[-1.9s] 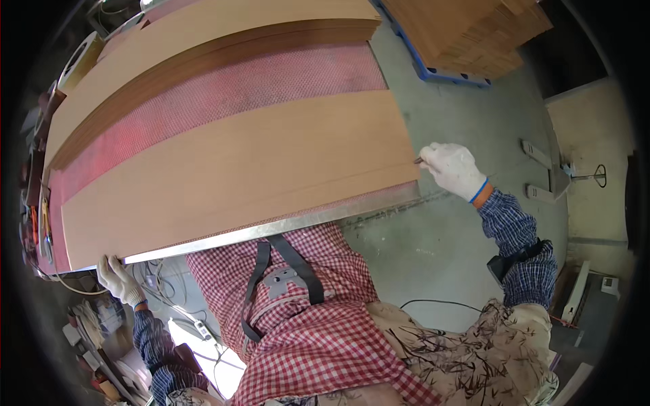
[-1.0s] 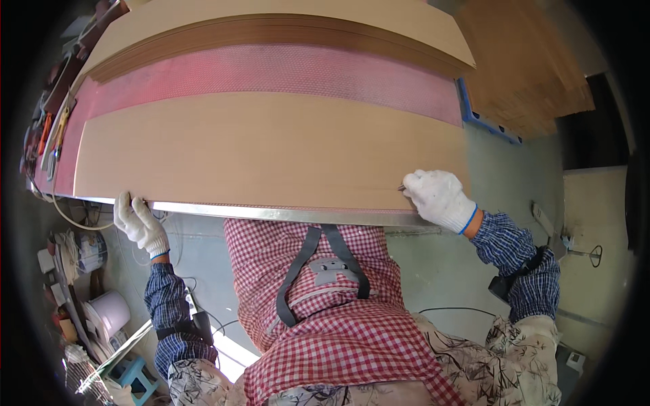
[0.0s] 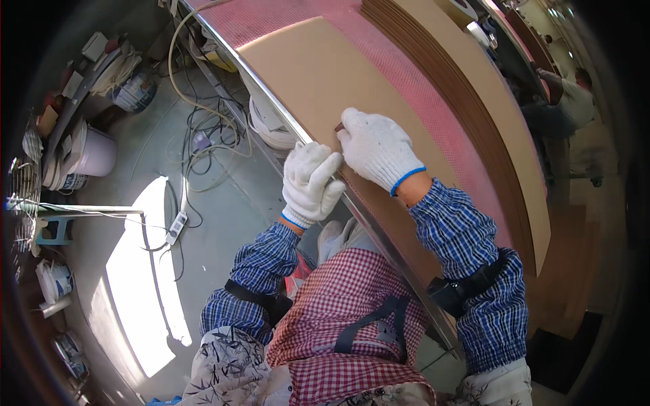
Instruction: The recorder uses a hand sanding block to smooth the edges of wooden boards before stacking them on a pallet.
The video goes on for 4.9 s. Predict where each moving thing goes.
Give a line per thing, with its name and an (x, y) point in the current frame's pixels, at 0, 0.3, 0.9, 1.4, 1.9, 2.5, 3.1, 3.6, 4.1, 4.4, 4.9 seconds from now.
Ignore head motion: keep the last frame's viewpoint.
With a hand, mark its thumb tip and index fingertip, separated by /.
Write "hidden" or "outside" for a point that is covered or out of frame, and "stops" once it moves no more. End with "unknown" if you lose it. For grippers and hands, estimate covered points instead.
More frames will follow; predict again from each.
small folded brown sandpaper piece: (339, 127) (279, 58) (268, 43) (383, 183) (445, 291) (458, 332) (455, 342) (458, 334) (449, 316) (458, 335) (450, 349)
long thin wooden board: (371, 127) (371, 127) (371, 127) (371, 127) (371, 127) (371, 127) (371, 127) (371, 127) (371, 127) (371, 127) (378, 232)
left hand: (344, 185)/(336, 158) (351, 193)/(344, 166) (349, 190)/(344, 166) (331, 169)/(331, 151) (320, 158)/(321, 140) (294, 141)/(288, 122) (423, 185)/(426, 161) (429, 186)/(431, 163) (432, 189)/(434, 166) (432, 189)/(435, 166) (422, 212)/(428, 195)
right hand: (344, 133)/(354, 130) (282, 60)/(292, 58) (273, 47)/(278, 45) (388, 189)/(397, 185) (447, 299)/(451, 297) (458, 337)/(460, 336) (454, 345)/(453, 344) (459, 339)/(460, 338) (451, 323)/(451, 320) (458, 342)/(459, 340) (448, 352)/(446, 349)

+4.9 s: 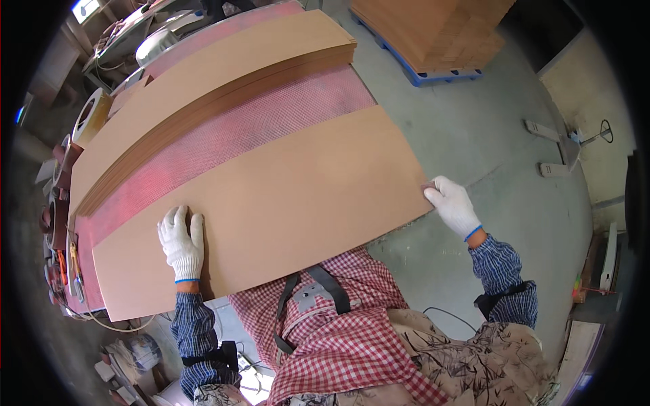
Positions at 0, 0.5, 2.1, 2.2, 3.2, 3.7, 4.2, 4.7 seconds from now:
small folded brown sandpaper piece: (428, 186) hidden (336, 32) (334, 32) (420, 47) (425, 47) (426, 69) (400, 122)
long thin wooden board: (274, 213) (233, 218) (190, 102) (191, 103) (223, 112) (217, 105) (191, 78) (191, 78)
long thin wooden board: hidden (190, 202) (190, 202) (190, 202) (190, 202) (190, 202) (190, 202) (259, 221)
left hand: (196, 218)/(183, 208) (169, 313)/(178, 309) (116, 161)/(116, 170) (111, 168)/(111, 177) (68, 249)/(64, 245) (65, 246)/(65, 244) (77, 235)/(68, 228) (138, 300)/(127, 295)
right hand: (430, 192)/(428, 190) (455, 161)/(450, 159) (347, 32)/(354, 35) (340, 32)/(349, 36) (417, 47)/(425, 55) (419, 49)/(430, 60) (425, 69)/(424, 77) (405, 124)/(409, 121)

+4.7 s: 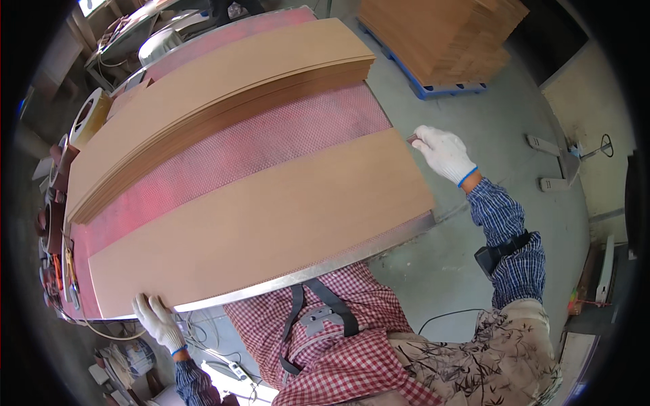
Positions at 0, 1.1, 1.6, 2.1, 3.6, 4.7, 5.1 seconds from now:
small folded brown sandpaper piece: (412, 139) (401, 147) (378, 156) (306, 175) (98, 253) (210, 210) (312, 172)
long thin wooden board: (269, 223) (261, 212) stops
left hand: (151, 301)/(139, 295) (147, 304)/(139, 298) (147, 308)/(140, 299) (148, 310)/(141, 299) (172, 313)/(164, 300) (160, 317)/(153, 299) (155, 317)/(146, 301)
right hand: (417, 142)/(420, 139) (407, 150)/(411, 145) (385, 159)/(389, 153) (313, 178)/(317, 169) (97, 254)/(99, 246) (210, 213)/(216, 201) (319, 174)/(323, 166)

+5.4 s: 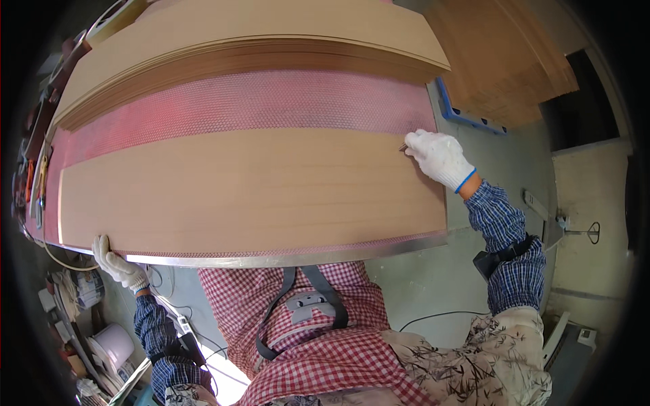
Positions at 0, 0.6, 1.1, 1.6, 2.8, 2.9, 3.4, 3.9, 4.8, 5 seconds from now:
small folded brown sandpaper piece: (403, 148) (429, 148) (423, 162) (400, 164) (115, 166) (102, 169) (64, 179) (65, 178) (253, 144) (311, 142)
left hand: (108, 256)/(103, 236) (106, 250)/(101, 234) (106, 251)/(101, 234) (107, 253)/(102, 237) (117, 253)/(112, 232) (120, 253)/(115, 231) (127, 252)/(121, 233) (115, 266)/(116, 234) (109, 251)/(105, 230) (110, 246)/(106, 229)
right hand: (410, 152)/(413, 147) (433, 153)/(437, 151) (427, 167)/(432, 164) (407, 168)/(411, 165) (116, 169)/(124, 156) (101, 171)/(109, 158) (63, 178)/(66, 168) (64, 180)/(69, 169) (257, 146)/(268, 136) (318, 148)/(325, 140)

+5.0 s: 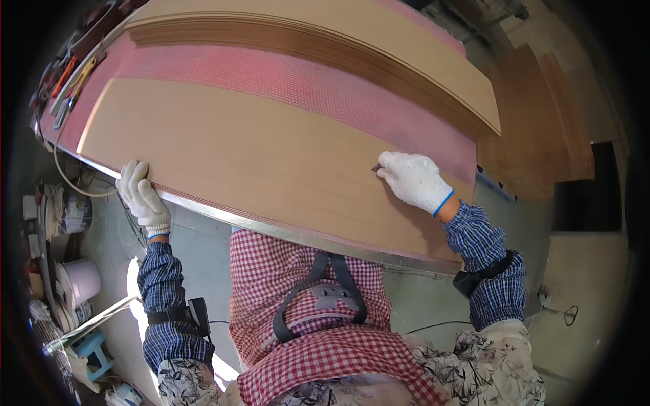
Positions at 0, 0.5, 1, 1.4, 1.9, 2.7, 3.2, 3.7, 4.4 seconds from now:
small folded brown sandpaper piece: (377, 167) (431, 202) (444, 207) (435, 205) (359, 170) (447, 217) (443, 218) (422, 210) (318, 164)
left hand: (143, 184)/(143, 165) (145, 176)/(142, 162) (141, 170)/(137, 161) (140, 169)/(137, 162) (147, 169)/(144, 162) (222, 200)/(217, 180) (221, 202)/(216, 182) (226, 203)/(222, 185) (243, 201)/(236, 184)
right hand: (381, 175)/(387, 170) (436, 207)/(438, 204) (448, 212)/(451, 211) (439, 210)/(439, 207) (371, 176)/(370, 170) (450, 222)/(454, 220) (450, 224)/(449, 221) (428, 215)/(428, 212) (327, 169)/(332, 164)

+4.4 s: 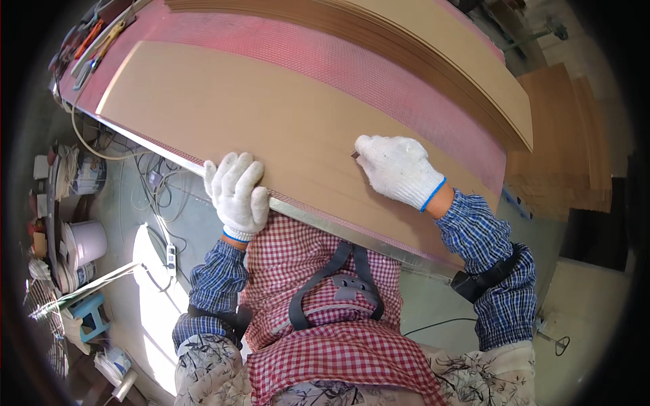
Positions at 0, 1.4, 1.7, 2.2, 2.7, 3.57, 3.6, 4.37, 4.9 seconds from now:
small folded brown sandpaper piece: (355, 154) (129, 64) (142, 69) (243, 100) (359, 155) (479, 228) (479, 228) (468, 225) (424, 196)
left hand: (264, 186)/(259, 165) (305, 220)/(304, 202) (306, 221)/(298, 202) (293, 214)/(284, 194) (269, 186)/(264, 169) (302, 169)/(297, 143) (301, 169)/(297, 143) (295, 167)/(294, 143) (310, 173)/(304, 149)
right hand: (365, 161)/(371, 156) (132, 63)/(138, 56) (141, 71)/(154, 60) (243, 105)/(259, 94) (363, 160)/(373, 153) (482, 233)/(484, 230) (481, 233)/(483, 231) (471, 231)/(473, 228) (431, 203)/(432, 200)

